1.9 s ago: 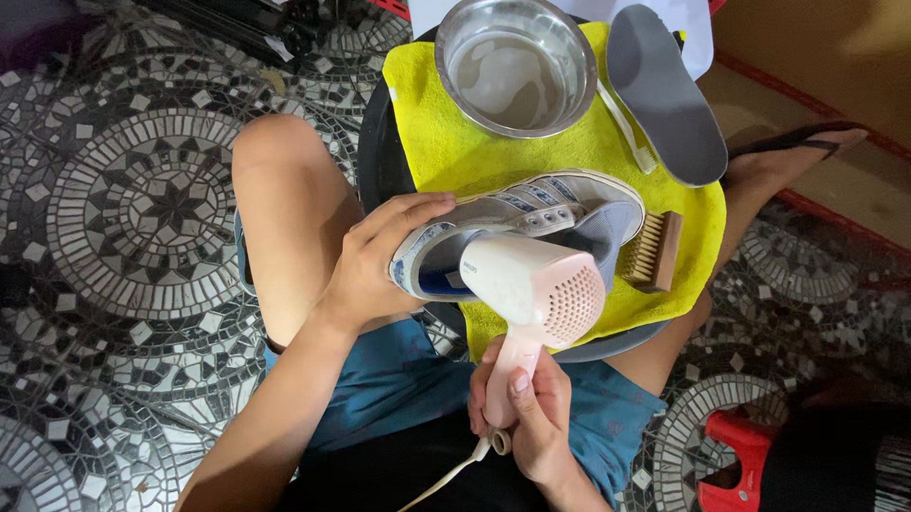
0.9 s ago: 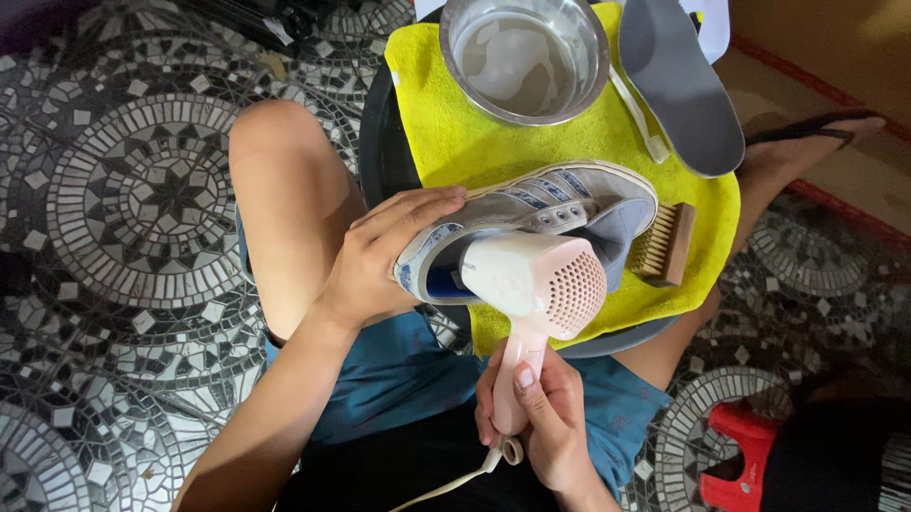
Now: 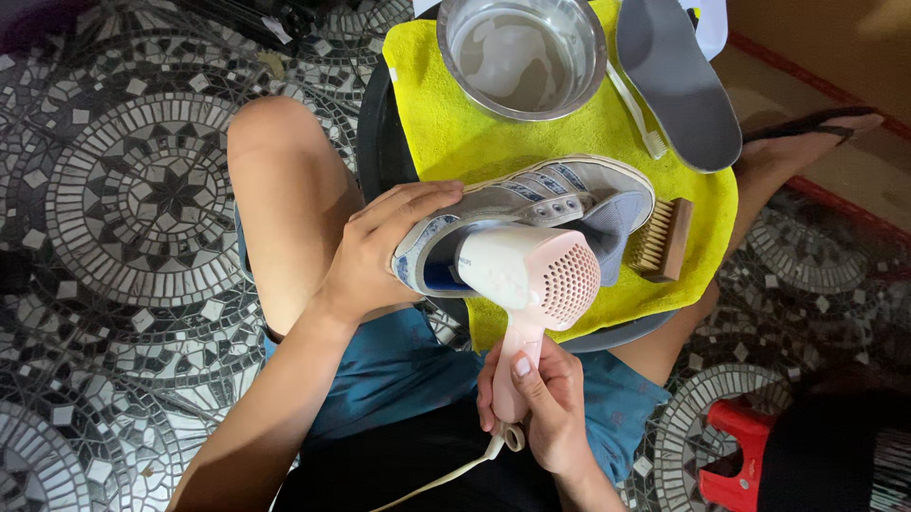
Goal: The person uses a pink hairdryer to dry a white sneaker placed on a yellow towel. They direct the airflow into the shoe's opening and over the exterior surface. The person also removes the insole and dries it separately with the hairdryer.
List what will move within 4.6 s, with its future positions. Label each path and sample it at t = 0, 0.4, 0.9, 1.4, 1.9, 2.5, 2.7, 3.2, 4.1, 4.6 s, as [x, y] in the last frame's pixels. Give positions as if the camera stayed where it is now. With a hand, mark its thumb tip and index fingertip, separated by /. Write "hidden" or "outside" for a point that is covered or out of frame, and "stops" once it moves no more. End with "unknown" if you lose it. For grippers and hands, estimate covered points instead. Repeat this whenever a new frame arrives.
pink and white hairdryer: [531, 279] [532, 280] [532, 280] [531, 284] [526, 284] [526, 282] [522, 277] [522, 275] [512, 270] [514, 268]
right hand: [517, 357]/[493, 369] [517, 358]/[492, 378] [521, 356]/[496, 374] [530, 364]/[491, 371] [523, 360]/[486, 367] [524, 360]/[486, 367] [521, 352]/[484, 365] [520, 350]/[483, 363] [512, 344]/[473, 354] [518, 352]/[480, 360]

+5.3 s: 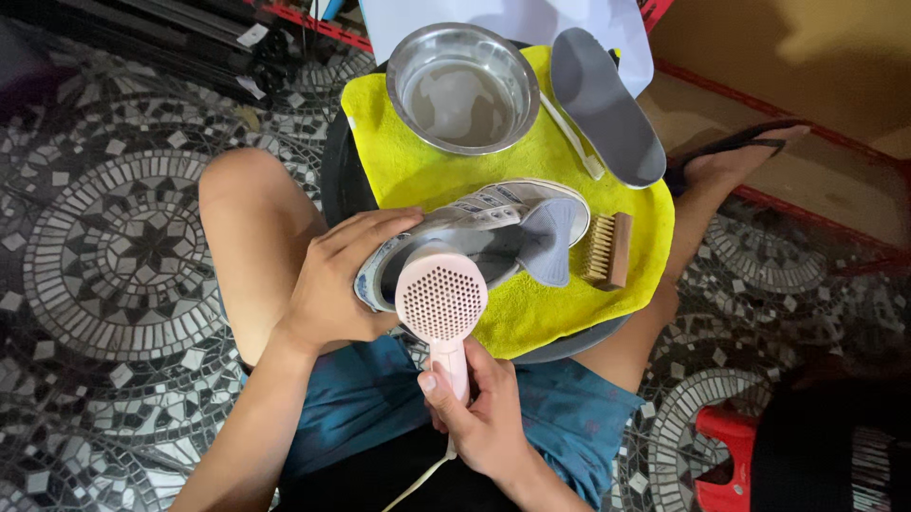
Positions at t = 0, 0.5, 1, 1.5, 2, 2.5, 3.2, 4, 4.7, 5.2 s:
pink and white hairdryer: [441, 299] [428, 324] [428, 327] [394, 386] [403, 382] [392, 412] [418, 403] hidden hidden [366, 397]
white sneaker with blue stripes: [477, 239] [482, 240] [492, 263] [489, 276] [481, 284] [491, 286] [496, 287] [505, 279] stops
left hand: [421, 296]/[421, 223] [431, 293]/[430, 227] [405, 309]/[411, 285] [408, 313]/[444, 286] [423, 303]/[440, 294] [482, 295]/[500, 227] [496, 290]/[485, 290] [482, 291]/[512, 238] [480, 293]/[454, 307] [456, 331]/[450, 252]
right hand: [421, 371]/[434, 382] [404, 409]/[449, 394] [392, 440]/[419, 415] [380, 502]/[421, 408] [381, 498]/[411, 444] outside/[412, 429] [394, 506]/[428, 433] unknown

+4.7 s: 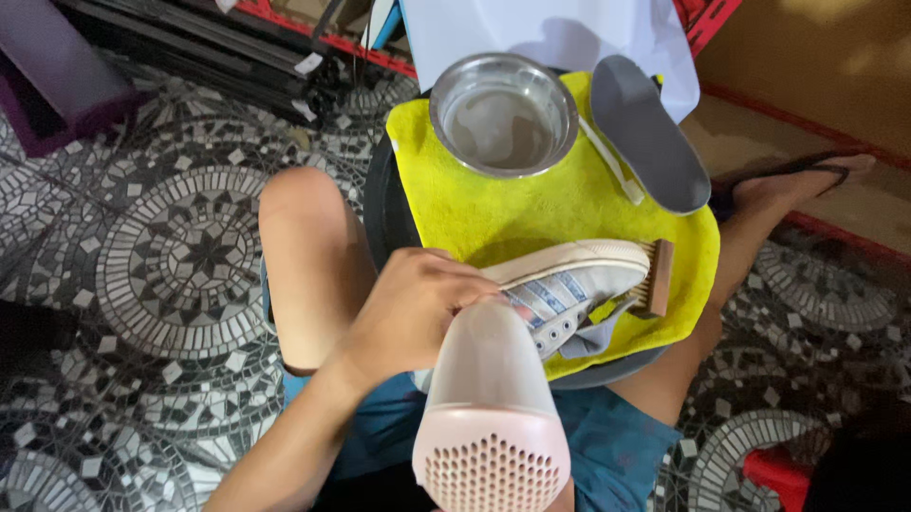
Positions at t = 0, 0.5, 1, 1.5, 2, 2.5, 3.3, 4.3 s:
pink and white hairdryer: hidden [392, 414] [412, 411] [454, 412] [459, 427] [464, 378] [484, 306] [500, 300]
white sneaker with blue stripes: [532, 302] [527, 303] [520, 305] [530, 300] [520, 290] [504, 254] [501, 247] [491, 246]
left hand: [507, 318]/[481, 330] [482, 354]/[479, 275] [481, 356]/[497, 257] [529, 342]/[573, 273] [495, 316]/[529, 267] [466, 241]/[469, 231] [477, 220]/[464, 220] [461, 301]/[439, 213]

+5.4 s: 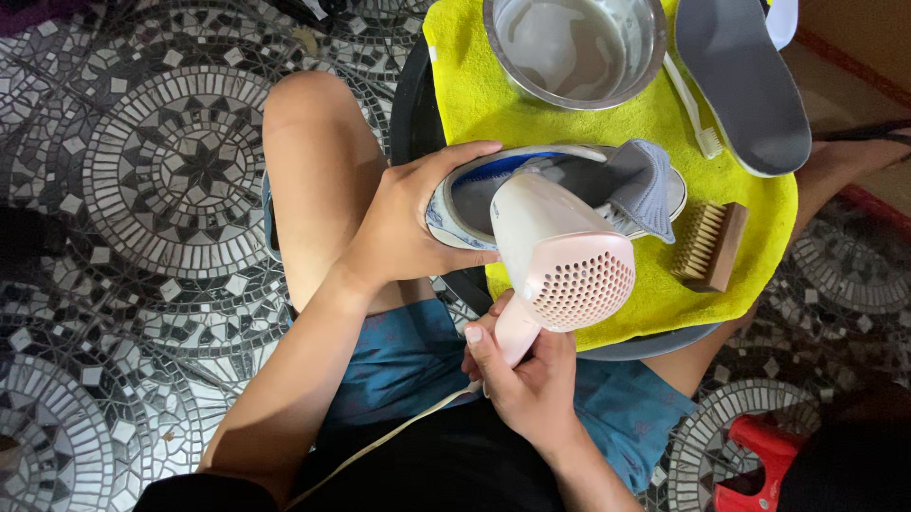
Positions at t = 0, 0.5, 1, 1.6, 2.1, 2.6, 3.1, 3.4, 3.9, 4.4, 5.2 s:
pink and white hairdryer: [555, 262] [554, 262] [553, 262] [552, 264] [524, 286] [503, 320] [502, 335] [508, 334] [519, 328] [559, 316] [564, 312]
white sneaker with blue stripes: [555, 192] [554, 193] [553, 192] [553, 194] [572, 212] [573, 230] [573, 234] [575, 233] [576, 234] [577, 234] [569, 229]
left hand: [506, 253]/[494, 150] [504, 253]/[495, 148] [505, 253]/[495, 150] [506, 257]/[498, 155] [504, 259]/[511, 181] [504, 286]/[519, 216] [506, 284]/[519, 227] [500, 284]/[519, 226] [496, 284]/[517, 225] [496, 294]/[515, 222] [479, 308]/[512, 219]
right hand: [470, 323]/[475, 347] [467, 325]/[475, 347] [466, 326]/[478, 342] [465, 328]/[478, 341] [439, 392]/[468, 352] [412, 441]/[443, 390] [402, 444]/[434, 405] [407, 444]/[438, 404] [412, 436]/[445, 393] [445, 419]/[474, 381] [458, 419]/[484, 383]

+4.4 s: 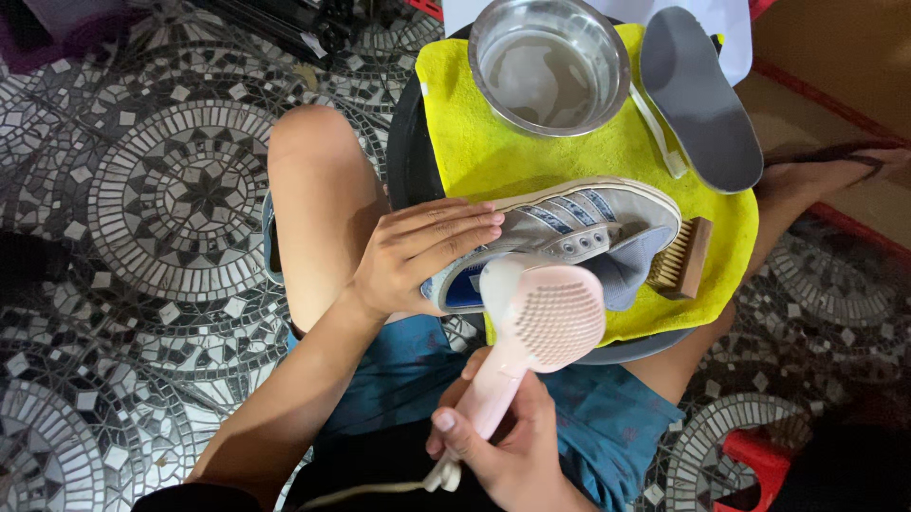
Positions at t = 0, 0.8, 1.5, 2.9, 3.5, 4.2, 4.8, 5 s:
pink and white hairdryer: [539, 319] [544, 314] [544, 312] [547, 310] [543, 309] [549, 320] [618, 362] [617, 385]
white sneaker with blue stripes: [552, 243] [544, 238] [543, 237] [541, 236] [548, 235] [555, 234] [561, 251] [565, 257]
left hand: [482, 299]/[498, 234] [466, 311]/[495, 231] [447, 311]/[494, 228] [463, 266]/[492, 229] [499, 322]/[494, 227] [524, 206]/[538, 200] [545, 280]/[611, 202] [565, 264]/[608, 208]
right hand: [437, 415]/[464, 380] [449, 413]/[473, 381] [447, 410]/[472, 380] [450, 404]/[473, 376] [473, 399]/[477, 377] [474, 390]/[481, 390] [505, 424]/[523, 412] [494, 449]/[517, 431]

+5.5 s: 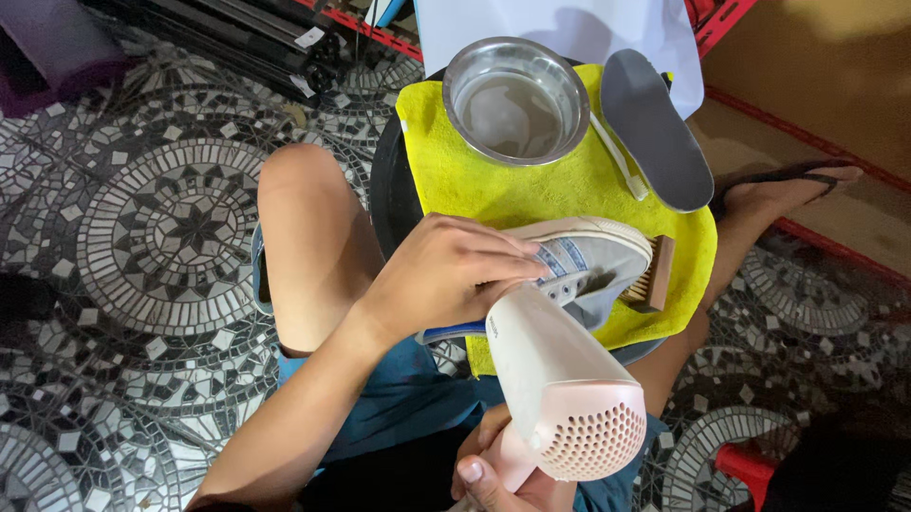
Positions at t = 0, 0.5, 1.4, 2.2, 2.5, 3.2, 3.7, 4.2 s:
pink and white hairdryer: [557, 385] [556, 377] [556, 377] [542, 357] [535, 352] [397, 295] [371, 321] [347, 335]
white sneaker with blue stripes: [531, 274] [529, 272] [522, 266] [507, 233] [514, 233] stops
left hand: [525, 278]/[548, 274] [529, 270]/[526, 275] [498, 286]/[528, 254] [501, 247]/[506, 186] [488, 226]/[500, 181] [441, 186]/[487, 195] [434, 186]/[466, 186] [416, 199]/[470, 190]
right hand: [461, 465]/[481, 443] [464, 456]/[480, 435] [463, 449]/[480, 432] [456, 428]/[472, 423] [451, 417]/[473, 417] [364, 375]/[399, 375] [352, 400]/[377, 358] [341, 407]/[369, 370]

